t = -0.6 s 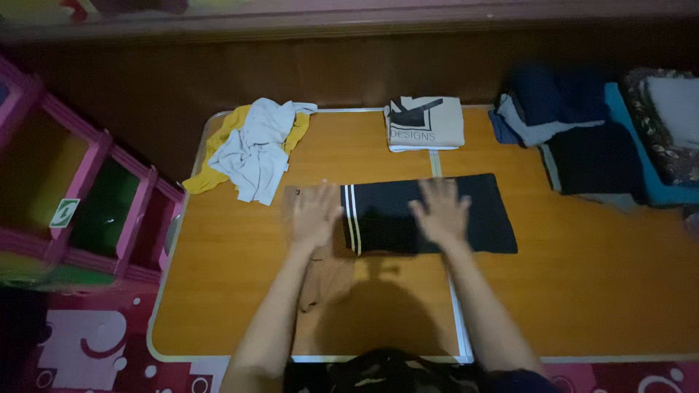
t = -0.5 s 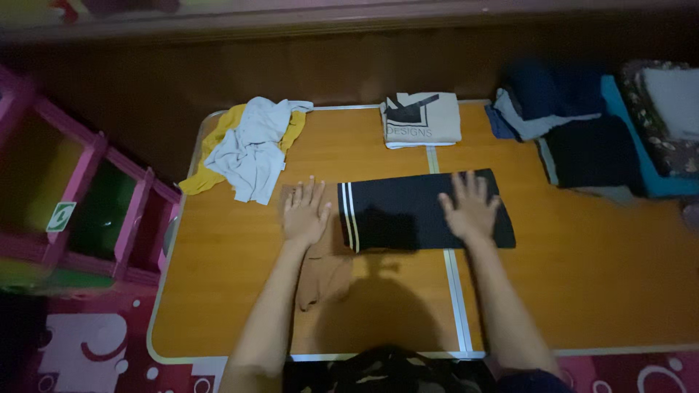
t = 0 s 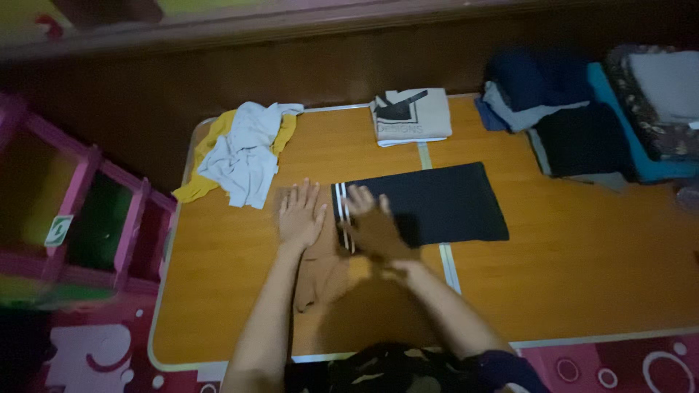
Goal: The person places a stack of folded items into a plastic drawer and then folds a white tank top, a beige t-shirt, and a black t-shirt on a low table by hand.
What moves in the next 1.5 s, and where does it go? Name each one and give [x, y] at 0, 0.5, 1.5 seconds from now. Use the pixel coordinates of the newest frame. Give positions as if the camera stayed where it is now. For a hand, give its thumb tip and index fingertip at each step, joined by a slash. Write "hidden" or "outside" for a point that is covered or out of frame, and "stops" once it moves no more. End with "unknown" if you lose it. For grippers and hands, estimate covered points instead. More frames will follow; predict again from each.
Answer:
left hand: [324, 206]/[315, 184] [311, 215]/[309, 200] [303, 220]/[297, 226]
right hand: [346, 218]/[352, 190] [403, 226]/[409, 195] [350, 228]/[359, 205]

